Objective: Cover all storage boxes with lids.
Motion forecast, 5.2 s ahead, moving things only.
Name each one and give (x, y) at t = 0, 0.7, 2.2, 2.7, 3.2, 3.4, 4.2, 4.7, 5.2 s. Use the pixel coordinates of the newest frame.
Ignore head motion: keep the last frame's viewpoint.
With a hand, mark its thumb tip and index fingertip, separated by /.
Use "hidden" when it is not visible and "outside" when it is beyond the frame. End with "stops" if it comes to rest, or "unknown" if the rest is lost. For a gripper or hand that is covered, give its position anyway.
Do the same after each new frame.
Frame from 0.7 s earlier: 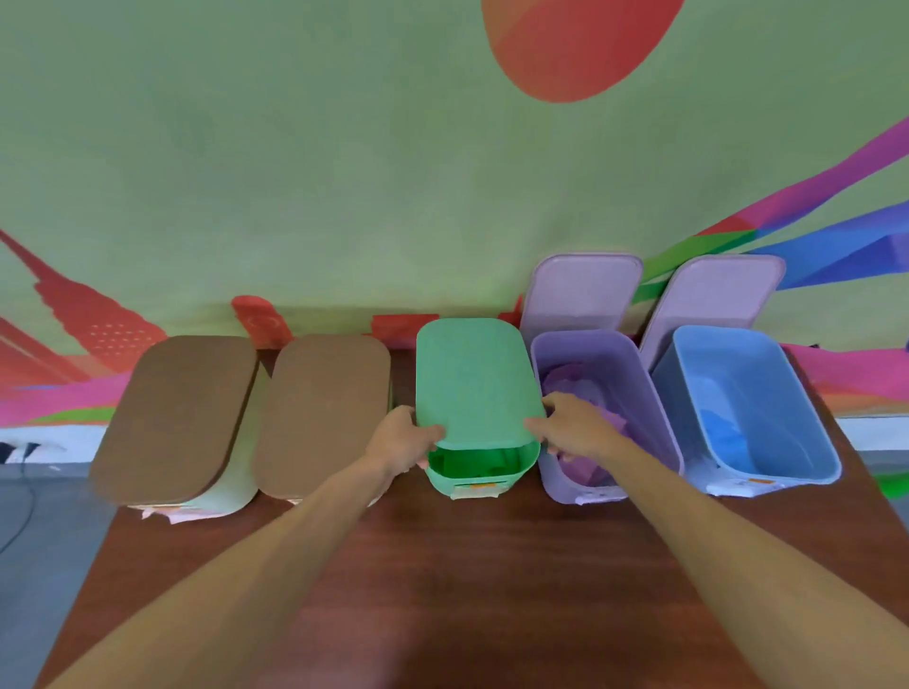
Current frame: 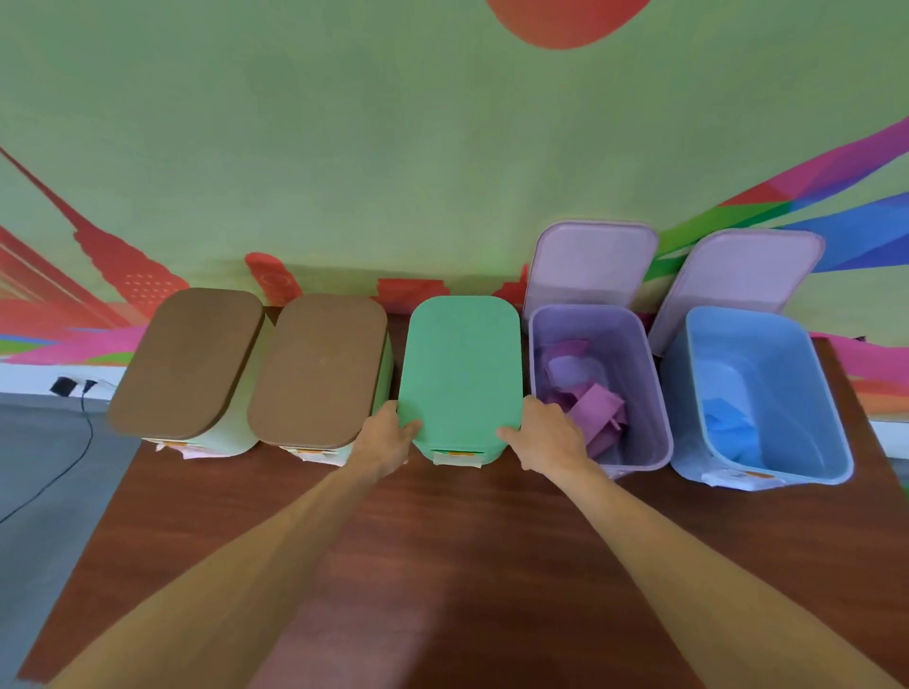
lilac lid with curved groove: (588, 271) (588, 271) (596, 281) (606, 312) (593, 365) (596, 374) (596, 386) stops
left hand: (416, 419)/(408, 420) (401, 407)/(392, 386) (562, 235)/(546, 267) (561, 315)/(540, 306) (556, 419)/(531, 402) (564, 433)/(532, 412) (551, 443)/(528, 418) (546, 449)/(524, 421) (552, 450)/(531, 434)
right hand: (506, 422)/(522, 416) (503, 421)/(509, 421) (659, 237)/(648, 281) (672, 315)/(675, 307) (656, 405)/(663, 378) (659, 427)/(664, 399) (654, 445)/(664, 417) (652, 451)/(666, 421) (651, 451)/(669, 428)

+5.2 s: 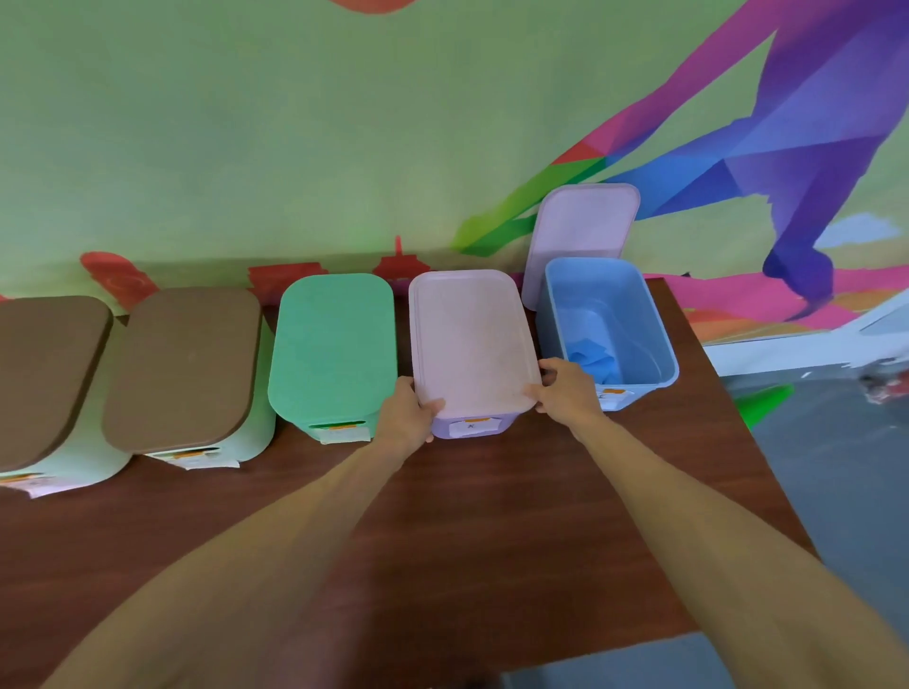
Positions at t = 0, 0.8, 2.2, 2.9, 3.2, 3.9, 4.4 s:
plain lilac lid: (579, 237) (579, 237) (583, 234) (596, 283) (596, 319) (597, 339) (610, 337)
left hand: (438, 401)/(419, 391) (522, 259)/(506, 271) (569, 213)/(552, 198) (589, 296)/(576, 291) (588, 363)/(567, 351) (580, 393)/(560, 374) (597, 384)/(576, 366)
right hand: (524, 385)/(538, 364) (651, 266)/(647, 265) (641, 185)/(644, 200) (669, 292)/(665, 283) (675, 350)/(668, 331) (677, 384)/(677, 359) (687, 374)/(690, 352)

